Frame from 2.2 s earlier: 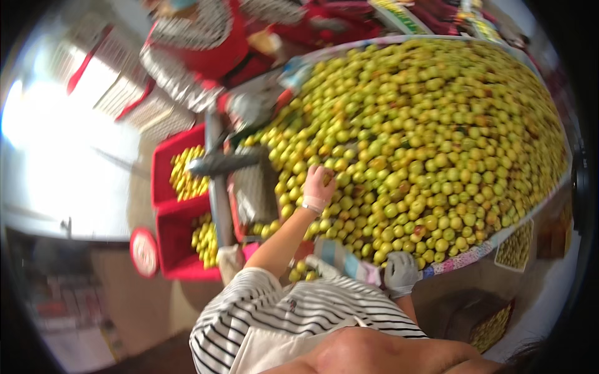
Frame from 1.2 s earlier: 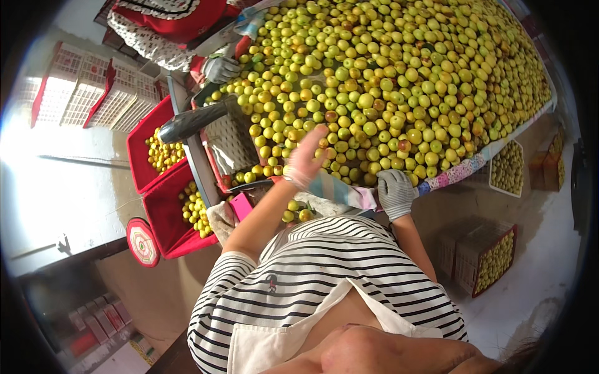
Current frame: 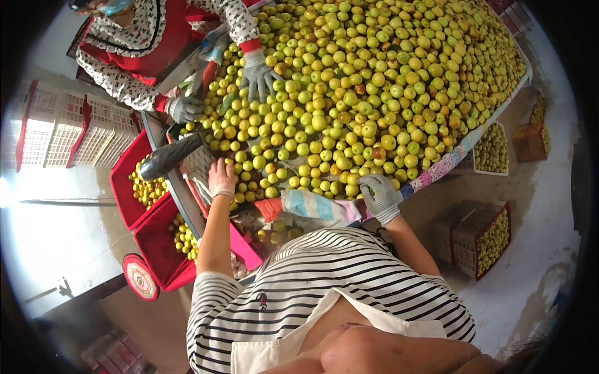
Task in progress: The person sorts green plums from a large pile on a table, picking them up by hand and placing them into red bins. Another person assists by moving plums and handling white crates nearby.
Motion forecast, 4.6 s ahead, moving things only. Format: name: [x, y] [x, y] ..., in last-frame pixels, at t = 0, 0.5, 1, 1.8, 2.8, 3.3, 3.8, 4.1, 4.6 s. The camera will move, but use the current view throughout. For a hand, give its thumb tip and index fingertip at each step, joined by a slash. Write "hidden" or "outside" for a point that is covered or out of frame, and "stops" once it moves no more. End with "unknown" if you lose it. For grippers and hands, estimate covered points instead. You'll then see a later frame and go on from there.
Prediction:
left hand: [230, 163]/[221, 156] [251, 179]/[239, 167] [253, 180]/[241, 167] [253, 178]/[241, 166] [257, 144]/[251, 130] [296, 156]/[288, 135] [284, 156]/[280, 138] [245, 152]/[232, 139] [368, 191]/[382, 171]
right hand: [364, 184]/[362, 180] [356, 50]/[358, 42] [340, 71]/[341, 63] [299, 173]/[290, 167] [348, 199]/[350, 195] [348, 198]/[349, 192] [346, 198]/[348, 193] [345, 197]/[347, 192] [354, 196]/[356, 195]

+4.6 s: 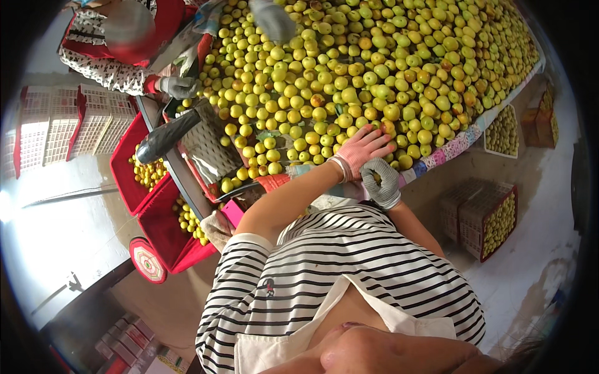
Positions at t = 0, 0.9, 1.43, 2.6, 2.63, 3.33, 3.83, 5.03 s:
left hand: [377, 166]/[392, 145] [263, 137]/[252, 124] [289, 166]/[305, 160] [303, 76]/[293, 57] [287, 69]/[277, 52] [232, 106]/[218, 97] [336, 84]/[335, 64] [268, 43]/[257, 29]
right hand: [363, 172]/[365, 170] [395, 123]/[398, 109] [305, 193]/[297, 174] [367, 180]/[366, 170] [367, 181]/[365, 171] [366, 180]/[365, 172] [365, 185]/[365, 175] [364, 185]/[364, 175]

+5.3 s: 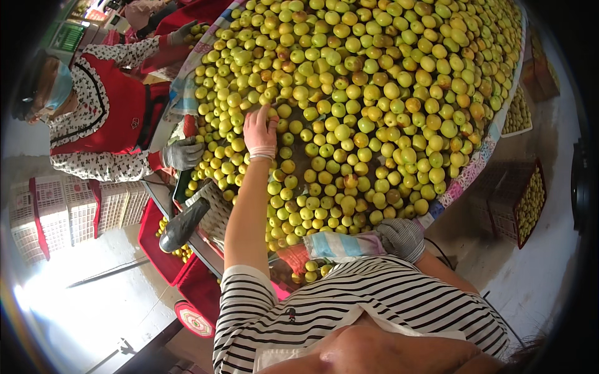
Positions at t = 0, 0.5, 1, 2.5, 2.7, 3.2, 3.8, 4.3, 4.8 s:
yellow-green plum: [272, 114] [258, 189] [240, 241] hidden hidden hidden hidden hidden hidden
left hand: [273, 117]/[264, 105] [265, 187]/[248, 180] [241, 243]/[234, 232] [335, 187]/[327, 164] [301, 190]/[288, 171] [237, 206]/[220, 201] [349, 145]/[338, 121] [259, 152]/[245, 140] [247, 195]/[227, 190]
right hand: [383, 237]/[381, 228] [388, 229]/[385, 222] [389, 221]/[385, 216] [387, 228]/[384, 221] stops

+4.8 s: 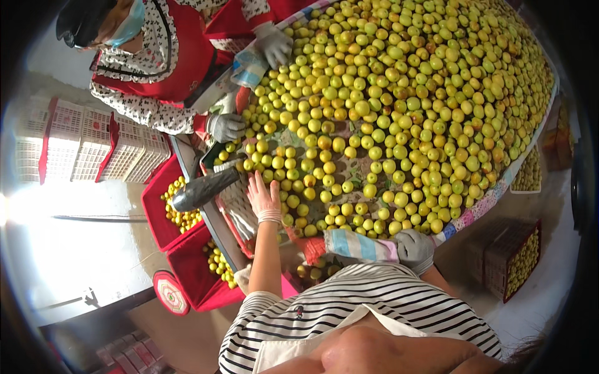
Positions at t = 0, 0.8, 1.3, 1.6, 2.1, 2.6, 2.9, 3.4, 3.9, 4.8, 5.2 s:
left hand: [276, 181]/[257, 170] [333, 92]/[323, 78] [305, 91]/[294, 78] [297, 99]/[287, 87] [279, 99]/[270, 91] [282, 104]/[276, 94] [287, 123]/[275, 114] [283, 177]/[269, 166] [310, 227]/[304, 210] [300, 183]/[294, 166] [286, 207]/[277, 194]
right hand: [401, 242]/[400, 237] [404, 247]/[404, 241] [407, 243]/[406, 238] [420, 161]/[418, 139] [356, 106]/[365, 85] [317, 134]/[320, 111] [307, 162]/[308, 139] [305, 217]/[296, 195] [432, 148]/[438, 129] [337, 172]/[343, 148] [297, 207]/[289, 184]

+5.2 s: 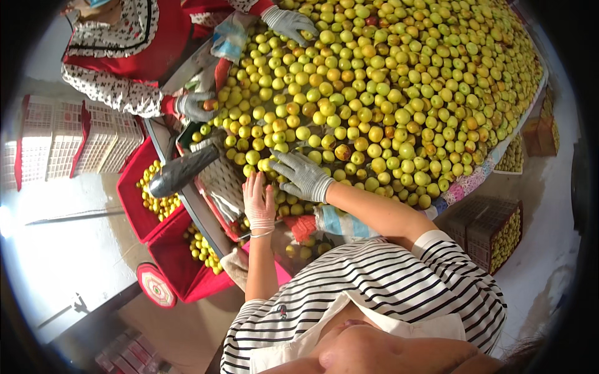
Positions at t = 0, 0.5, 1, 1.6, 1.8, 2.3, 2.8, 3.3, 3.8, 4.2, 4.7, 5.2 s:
left hand: [270, 185]/[259, 172] [295, 175]/[285, 154] [282, 159]/[274, 140] [265, 202]/[256, 192] [266, 199]/[259, 191] [268, 196]/[262, 188] [343, 209]/[345, 205] [275, 199]/[273, 184] [254, 207]/[248, 197] [277, 199]/[276, 186] [287, 195]/[286, 184] [289, 195]/[289, 183]
right hand: [283, 184]/[273, 160] [335, 85]/[337, 64] [298, 133]/[300, 108] [312, 65]/[308, 56] [317, 79]/[309, 70] [407, 160]/[414, 164] [385, 191]/[391, 163] [327, 182]/[331, 157] [444, 129]/[451, 124] [395, 127]/[404, 121] [432, 153]/[431, 151] [454, 162]/[460, 148]

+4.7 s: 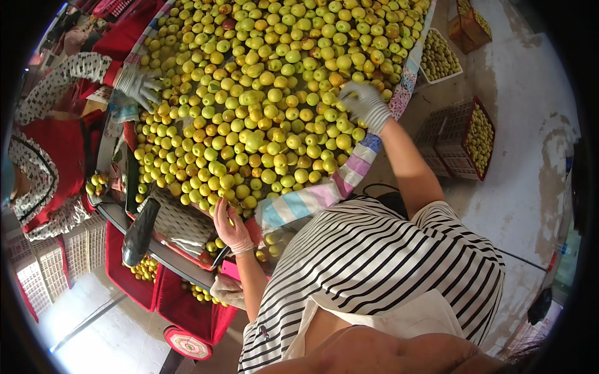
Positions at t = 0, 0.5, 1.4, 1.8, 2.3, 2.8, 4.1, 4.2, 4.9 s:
yellow-green plum: hidden hidden [273, 149] [240, 203] hidden hidden hidden hidden hidden
left hand: [230, 209]/[224, 200] [232, 208]/[226, 198] [275, 193]/[270, 173] [224, 198]/[239, 180] [144, 294]/[143, 279] [205, 211]/[186, 204] [192, 217]/[169, 216] [185, 222]/[163, 224] [233, 264]/[209, 266]
right hand: [342, 101]/[340, 99] [374, 96]/[374, 80] [270, 150]/[266, 147] [236, 211]/[223, 198] [281, 152]/[271, 141] [293, 173]/[269, 159] [198, 98]/[191, 71] [195, 107]/[188, 77] [244, 251]/[219, 245]

